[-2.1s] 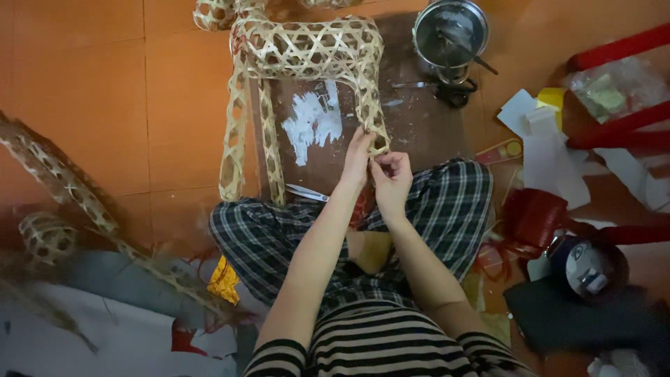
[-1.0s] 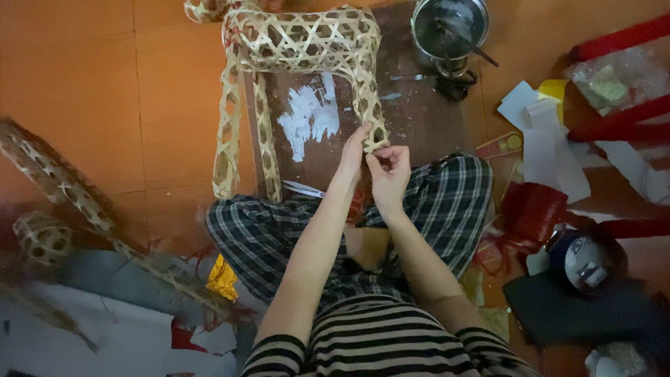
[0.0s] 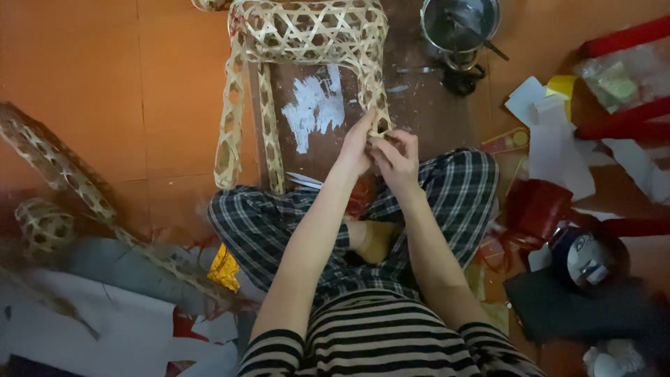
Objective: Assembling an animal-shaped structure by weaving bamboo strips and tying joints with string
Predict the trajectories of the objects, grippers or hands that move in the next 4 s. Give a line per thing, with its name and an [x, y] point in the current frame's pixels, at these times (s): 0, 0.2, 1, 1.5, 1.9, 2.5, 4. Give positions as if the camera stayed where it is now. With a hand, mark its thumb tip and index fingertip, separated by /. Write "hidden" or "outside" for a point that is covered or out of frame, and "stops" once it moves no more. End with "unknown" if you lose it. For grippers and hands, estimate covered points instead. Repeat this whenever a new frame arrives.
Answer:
woven bamboo animal frame: [307, 32] [306, 34] [307, 32] [309, 39] [310, 28] [305, 7] [309, 25]
left hand: [375, 107]/[375, 114] [370, 110]/[376, 114] [372, 112]/[376, 116] [364, 117]/[376, 123] [372, 119]/[362, 106] [269, 117]/[243, 96] [293, 138]/[274, 123]
right hand: [371, 145]/[373, 136] [371, 146]/[369, 139] [372, 144]/[377, 131] [376, 145]/[380, 133] [403, 131]/[409, 119] [382, 128]/[403, 94] [434, 85]/[429, 96]

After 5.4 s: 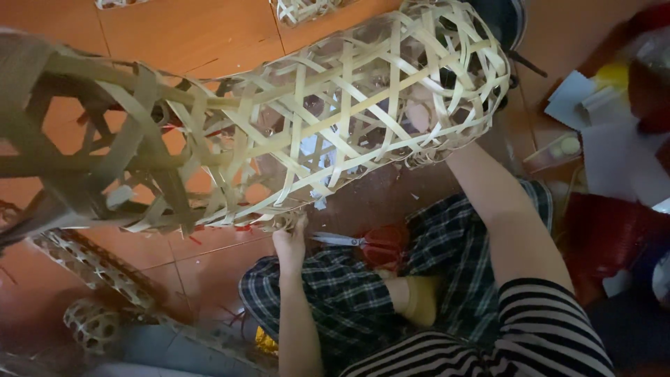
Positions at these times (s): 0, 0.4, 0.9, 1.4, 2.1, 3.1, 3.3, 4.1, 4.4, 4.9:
woven bamboo animal frame: [325, 120] [319, 125] [311, 116] [320, 136] [316, 165] [235, 264] stops
red plastic string: hidden hidden hidden hidden hidden hidden [260, 361] [217, 297] [283, 263] [301, 235]
left hand: [306, 220]/[300, 215] [306, 219]/[298, 213] [302, 212]/[274, 198] [306, 206]/[297, 197] [314, 206]/[300, 197] [228, 347]/[220, 342] [224, 358]/[222, 355] [227, 304]/[235, 306] [286, 281]/[289, 281] [306, 239]/[305, 225]
right hand: [445, 138]/[439, 126] [421, 123]/[416, 109] [423, 159]/[418, 145] [411, 161]/[417, 143] [411, 165]/[434, 144] [369, 232]/[345, 216] [363, 228]/[345, 210] [345, 239]/[339, 221] [292, 268]/[293, 276] [311, 257]/[321, 267]

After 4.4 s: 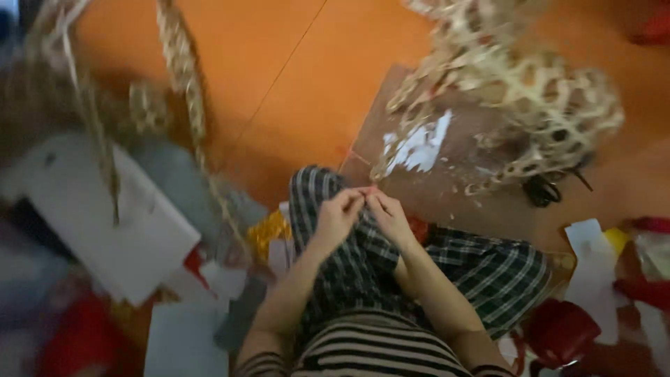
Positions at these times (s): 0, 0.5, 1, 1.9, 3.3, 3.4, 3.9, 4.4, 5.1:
woven bamboo animal frame: [523, 82] [523, 82] [552, 42] [558, 35] [560, 50] [561, 49] [560, 48] [568, 48] [583, 44]
red plastic string: [366, 186] [418, 160] [493, 35] [490, 68] [475, 121] [475, 120] [475, 119] [468, 98] [477, 120]
left hand: [361, 200]/[362, 202] [415, 168]/[420, 158] [474, 22]/outside [489, 20]/[500, 14] [481, 25]/[469, 42] [482, 28]/[474, 42] [480, 22]/[488, 15] [449, 39]/[451, 37] [490, 49]/[490, 50]
right hand: [368, 196]/[361, 204] [419, 177]/[419, 190] [503, 55]/[507, 53] [524, 42]/[525, 33] [513, 41]/outside [513, 49]/outside [516, 42]/outside [514, 39]/outside [514, 44]/outside

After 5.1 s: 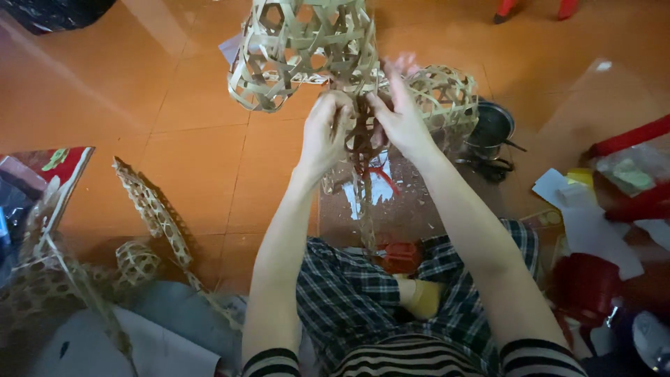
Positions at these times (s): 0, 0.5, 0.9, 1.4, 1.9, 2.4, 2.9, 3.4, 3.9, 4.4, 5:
woven bamboo animal frame: [387, 94] [388, 92] [390, 97] stops
red plastic string: [372, 162] [359, 110] [357, 113] [339, 152] [355, 151] [346, 161] [327, 147] [321, 151] [339, 164] [361, 136] [397, 88]
left hand: [350, 110]/[349, 111] [349, 101]/[347, 106] [355, 113]/[355, 113] [350, 127]/[352, 121] [353, 115]/[358, 123] [348, 116]/[351, 114] [353, 115]/[355, 120] [347, 122]/[349, 124] [362, 135]/[363, 139] [366, 108]/[366, 105] [356, 123]/[362, 113]
right hand: [370, 99]/[382, 59] [369, 116]/[371, 117] [356, 134]/[355, 135] [366, 114]/[362, 114] [370, 121]/[360, 118] [371, 113]/[369, 118] [374, 112]/[377, 117] [379, 122]/[384, 122] [383, 119]/[384, 124] [368, 106]/[362, 105] [375, 113]/[358, 101]

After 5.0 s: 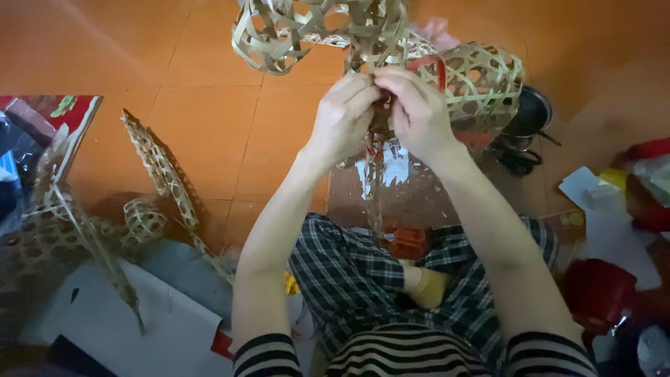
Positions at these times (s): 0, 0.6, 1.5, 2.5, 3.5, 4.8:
woven bamboo animal frame: [419, 79] [424, 82] [422, 84] [402, 106] [405, 90] [384, 117]
red-handled scissors: [393, 238] [393, 238] [393, 238] [391, 244] [370, 125] [400, 235]
red plastic string: [424, 65] [375, 81] [370, 81] [350, 94] [340, 101] [331, 54]
left hand: [375, 102]/[383, 92] [369, 107]/[359, 55] [364, 105]/[368, 94] [342, 101]/[343, 99] [338, 111]/[340, 116] [365, 227]/[353, 213]
right hand: [397, 93]/[379, 78] [381, 88]/[380, 86] [384, 63]/[383, 56] [400, 247]/[391, 232] [378, 115]/[385, 156] [450, 187]/[461, 179]

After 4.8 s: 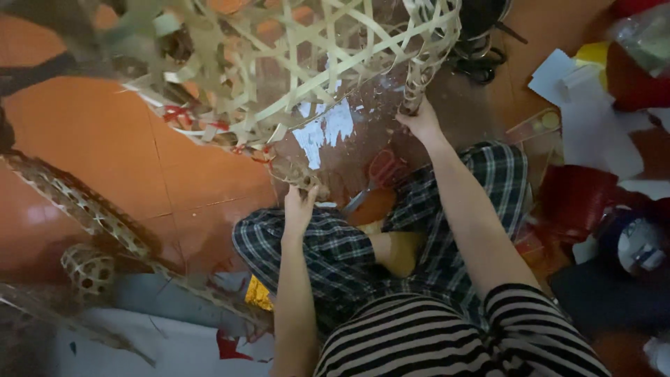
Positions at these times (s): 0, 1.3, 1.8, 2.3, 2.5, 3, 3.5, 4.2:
woven bamboo animal frame: [293, 58] [300, 33] [277, 31] [277, 31] [296, 3] outside outside outside
left hand: [316, 187]/[299, 173] [303, 170]/[289, 158] [290, 178]/[267, 160] [287, 175]/[282, 166] [307, 174]/[287, 155] [256, 132]/[234, 113] [295, 184]/[297, 180] [282, 158]/[282, 151]
right hand: [396, 113]/[406, 100] [392, 118]/[400, 106] [394, 132]/[399, 126] [364, 106]/[383, 112] [391, 96]/[412, 89] [366, 90]/[376, 89] outside [349, 187]/[351, 182]

